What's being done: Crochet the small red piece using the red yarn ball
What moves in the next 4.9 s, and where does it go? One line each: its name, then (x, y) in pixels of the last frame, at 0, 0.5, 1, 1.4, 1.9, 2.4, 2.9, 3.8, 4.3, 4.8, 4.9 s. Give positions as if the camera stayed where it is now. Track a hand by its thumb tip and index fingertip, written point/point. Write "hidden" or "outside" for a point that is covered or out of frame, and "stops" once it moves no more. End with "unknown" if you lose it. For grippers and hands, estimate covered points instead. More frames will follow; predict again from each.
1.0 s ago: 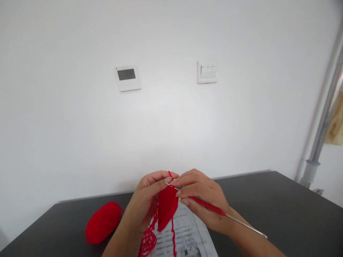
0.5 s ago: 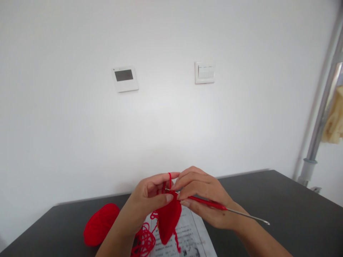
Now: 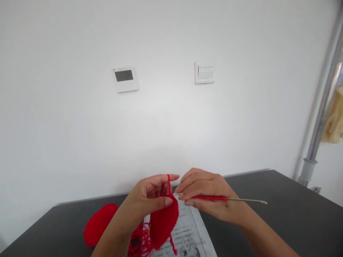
red-handled crochet hook: (217, 198) (219, 205) (218, 211) (212, 195) (209, 188) (208, 188) (213, 192) (222, 215) (210, 184) (211, 208) (210, 205)
small red crochet piece: (163, 221) (159, 215) (151, 210) (148, 212) (148, 209) (149, 207) (150, 211) (146, 210) (155, 211) (161, 207) (163, 205)
left hand: (175, 200)/(178, 177) (173, 192)/(176, 175) (169, 198)/(174, 184) (166, 206)/(173, 193) (166, 203)/(173, 189) (166, 203)/(173, 189) (168, 206)/(174, 192) (162, 202)/(169, 186) (169, 201)/(172, 189) (173, 190)/(174, 179) (174, 186)/(175, 176)
right hand: (186, 204)/(180, 205) (186, 203)/(178, 205) (186, 210)/(174, 214) (185, 208)/(178, 210) (178, 199)/(176, 198) (177, 199)/(173, 199) (183, 205)/(177, 207) (185, 214)/(173, 213) (184, 195)/(179, 194) (179, 197)/(170, 196) (179, 194)/(169, 193)

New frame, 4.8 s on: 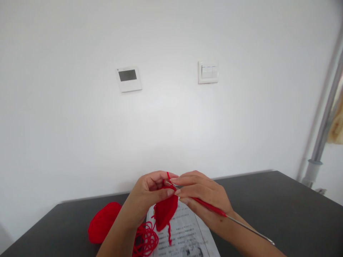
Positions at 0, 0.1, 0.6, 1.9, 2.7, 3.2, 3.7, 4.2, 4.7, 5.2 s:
red-handled crochet hook: (215, 210) (214, 207) (219, 192) (214, 180) (214, 198) (208, 213) (203, 219) (201, 221) (208, 200) (201, 220)
small red crochet piece: (166, 208) (167, 206) (174, 203) (171, 211) (172, 203) (170, 201) (171, 197) (170, 197) (173, 196) (172, 194)
left hand: (177, 191)/(178, 180) (178, 187)/(178, 176) (178, 185)/(178, 176) (175, 187)/(176, 177) (170, 183)/(172, 174) (167, 181)/(171, 173) (166, 178)/(171, 173) (166, 177)/(172, 172) (167, 177)/(172, 171) (168, 176)/(172, 170)
right hand: (183, 198)/(174, 197) (183, 195)/(173, 194) (187, 186)/(181, 187) (193, 183)/(190, 184) (187, 192)/(181, 197) (183, 197)/(174, 200) (180, 196)/(171, 194) (178, 197)/(169, 195) (183, 190)/(174, 191) (178, 195)/(170, 192)

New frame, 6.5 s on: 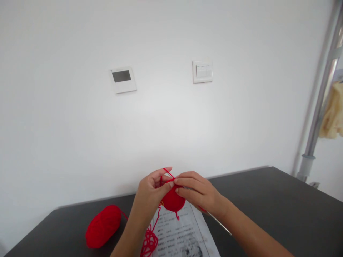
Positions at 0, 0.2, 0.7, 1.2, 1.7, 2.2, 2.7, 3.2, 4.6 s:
red-handled crochet hook: (203, 210) (202, 210) (201, 209) (196, 212) (196, 212) (199, 203) (204, 198) (214, 189) (212, 205)
small red crochet piece: (173, 196) (172, 195) (171, 196) (170, 194) (168, 193) (163, 190) (167, 189) (171, 199) (169, 205)
left hand: (175, 181)/(172, 169) (175, 180)/(172, 169) (176, 180)/(172, 169) (174, 179)/(171, 168) (170, 178)/(169, 166) (165, 176)/(163, 165) (166, 174)/(164, 164) (174, 182)/(174, 172) (175, 187)/(176, 177)
right hand: (181, 195)/(176, 195) (180, 194)/(176, 195) (179, 193)/(173, 185) (178, 191)/(171, 189) (175, 192)/(171, 191) (177, 191)/(171, 191) (181, 187)/(175, 188) (188, 187)/(185, 191) (184, 197)/(177, 197)

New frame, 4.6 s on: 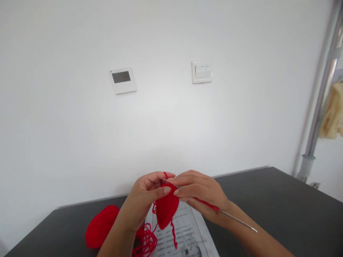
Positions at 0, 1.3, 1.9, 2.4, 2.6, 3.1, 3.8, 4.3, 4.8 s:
red-handled crochet hook: (210, 206) (196, 216) (201, 218) (207, 206) (207, 205) (205, 211) (212, 197) stops
small red crochet piece: (167, 205) (166, 195) (166, 197) (165, 211) (166, 211) (157, 214) (145, 208) stops
left hand: (173, 188)/(174, 177) (169, 175)/(169, 177) (167, 175)/(167, 179) (167, 179)/(170, 182) (164, 186)/(171, 180) (172, 196)/(174, 177) (160, 195)/(169, 182) (159, 198)/(169, 187) (159, 197)/(167, 186)
right hand: (182, 198)/(174, 198) (177, 197)/(170, 193) (180, 201)/(173, 198) (180, 202)/(174, 201) (180, 203)/(175, 202) (178, 206)/(171, 204) (184, 203)/(179, 204) (187, 205)/(181, 207) (185, 203)/(179, 204)

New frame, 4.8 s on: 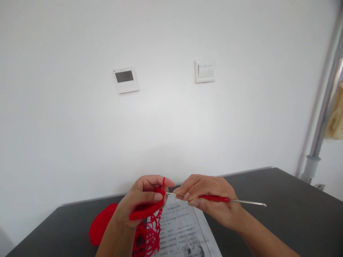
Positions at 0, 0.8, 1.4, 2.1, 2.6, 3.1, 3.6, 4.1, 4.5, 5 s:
red-handled crochet hook: (217, 198) (216, 198) (209, 195) (210, 185) (214, 183) (219, 191) (211, 206) (202, 213) stops
small red crochet piece: (147, 207) (166, 212) (171, 200) (167, 208) (166, 213) (168, 211) (170, 204) (169, 201) stops
left hand: (163, 197)/(171, 186) (174, 196)/(169, 193) (176, 187)/(177, 180) (173, 187)/(174, 180) (175, 194)/(178, 187) (176, 193)/(179, 189) (172, 187)/(176, 181) (168, 185)/(174, 178) stops
right hand: (189, 203)/(184, 204) (189, 199)/(185, 198) (184, 191)/(178, 192) (189, 187)/(186, 188) (195, 187)/(192, 191) (193, 193)/(189, 200) (188, 197)/(182, 203) (180, 199)/(177, 203) (179, 197)/(176, 202) (178, 197)/(174, 200)

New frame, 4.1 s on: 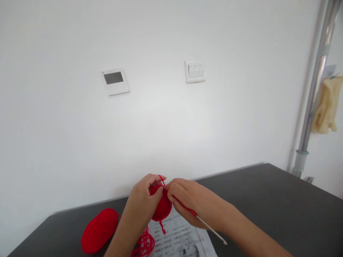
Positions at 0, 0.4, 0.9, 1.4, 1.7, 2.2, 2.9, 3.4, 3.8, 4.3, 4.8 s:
red-handled crochet hook: (193, 213) (192, 213) (191, 213) (188, 211) (191, 208) (193, 213) (194, 219) (191, 217) (191, 214) (190, 213) (191, 206)
small red crochet piece: (161, 203) (161, 203) (161, 203) (162, 203) (161, 202) (159, 201) (159, 207) (158, 198) (160, 195) (161, 197) (162, 198)
left hand: (160, 187)/(166, 179) (160, 186)/(166, 179) (160, 186)/(166, 179) (160, 186)/(167, 179) (160, 184)/(166, 177) (164, 178)/(166, 174) (162, 177)/(163, 181) (161, 173)/(163, 177) (161, 172)/(161, 180) (159, 172)/(163, 183) (163, 183)/(168, 178)
right hand: (171, 201)/(169, 205) (170, 199)/(168, 203) (169, 198)/(166, 202) (168, 197)/(165, 200) (168, 196)/(164, 197) (170, 197)/(165, 193) (170, 203)/(163, 193) (169, 197)/(164, 193) (169, 195)/(164, 192) (169, 195)/(164, 195) (169, 193)/(164, 192)

